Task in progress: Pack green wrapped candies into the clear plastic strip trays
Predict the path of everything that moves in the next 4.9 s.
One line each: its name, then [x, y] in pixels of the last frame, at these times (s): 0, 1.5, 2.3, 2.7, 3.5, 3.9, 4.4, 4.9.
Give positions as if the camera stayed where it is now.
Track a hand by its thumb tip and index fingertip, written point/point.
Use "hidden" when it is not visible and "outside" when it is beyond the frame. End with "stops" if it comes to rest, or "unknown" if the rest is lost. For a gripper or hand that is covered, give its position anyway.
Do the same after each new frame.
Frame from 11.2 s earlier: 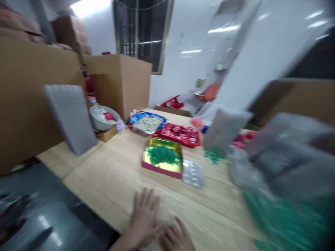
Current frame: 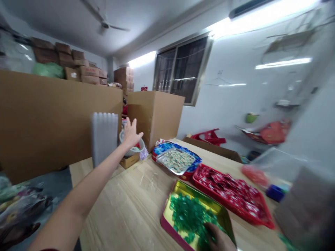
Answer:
left hand: [142, 133]/[135, 119] outside outside outside outside outside outside outside
right hand: [207, 230]/[201, 222] outside outside outside outside/[213, 245] outside/[212, 246] [210, 245]/[204, 238] outside

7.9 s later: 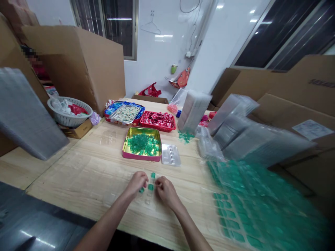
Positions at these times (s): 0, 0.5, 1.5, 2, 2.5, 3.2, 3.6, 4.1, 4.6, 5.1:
green wrapped candy: [141, 190] [154, 175] [153, 181] [153, 181] [153, 182] [153, 183] [154, 180] [150, 178] stops
left hand: [148, 177]/[148, 181] [152, 179]/[151, 171] [151, 179]/[154, 178] [150, 181]/[155, 179] [150, 183]/[154, 181] [150, 182]/[154, 182] [151, 181]/[154, 181] [148, 175]/[150, 174] [150, 182]/[150, 180] [149, 190]/[151, 191]
right hand: [159, 186]/[155, 186] [153, 182]/[153, 180] [156, 180]/[156, 182] [155, 184]/[155, 181] [157, 185]/[156, 182] [157, 183]/[154, 184] [159, 177]/[155, 180] [153, 150]/[151, 149] [154, 183]/[156, 181] [158, 192]/[153, 192]

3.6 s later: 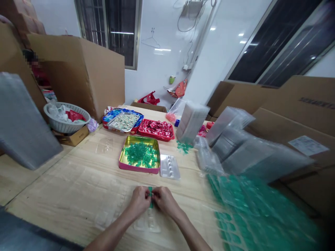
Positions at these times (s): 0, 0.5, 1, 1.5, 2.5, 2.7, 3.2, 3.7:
clear plastic strip tray: [149, 211] [145, 204] stops
green wrapped candy: hidden hidden hidden hidden hidden hidden [147, 196] [149, 216]
left hand: [148, 197]/[151, 197] [145, 190]/[147, 189] [147, 199]/[147, 197] [146, 208]/[148, 209] [143, 198]/[145, 201] [141, 199]/[143, 202] [146, 194]/[147, 194] [149, 213]/[147, 217]
right hand: [156, 193]/[153, 195] [151, 162]/[148, 160] [151, 201]/[154, 198] [155, 210]/[150, 210] [158, 162]/[154, 161] [154, 161]/[151, 160] [150, 194]/[149, 196] [151, 219]/[151, 218]

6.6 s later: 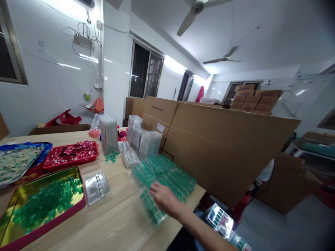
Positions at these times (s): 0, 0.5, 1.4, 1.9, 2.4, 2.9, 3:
green wrapped candy: hidden hidden hidden [49, 222] [49, 237] [51, 244] [54, 244]
right hand: [155, 195]/[153, 199] [167, 187]/[163, 185] [67, 201]/[56, 206] [54, 220]/[45, 222] [50, 243]/[47, 239] [63, 233]/[57, 241] [56, 240]/[55, 245]

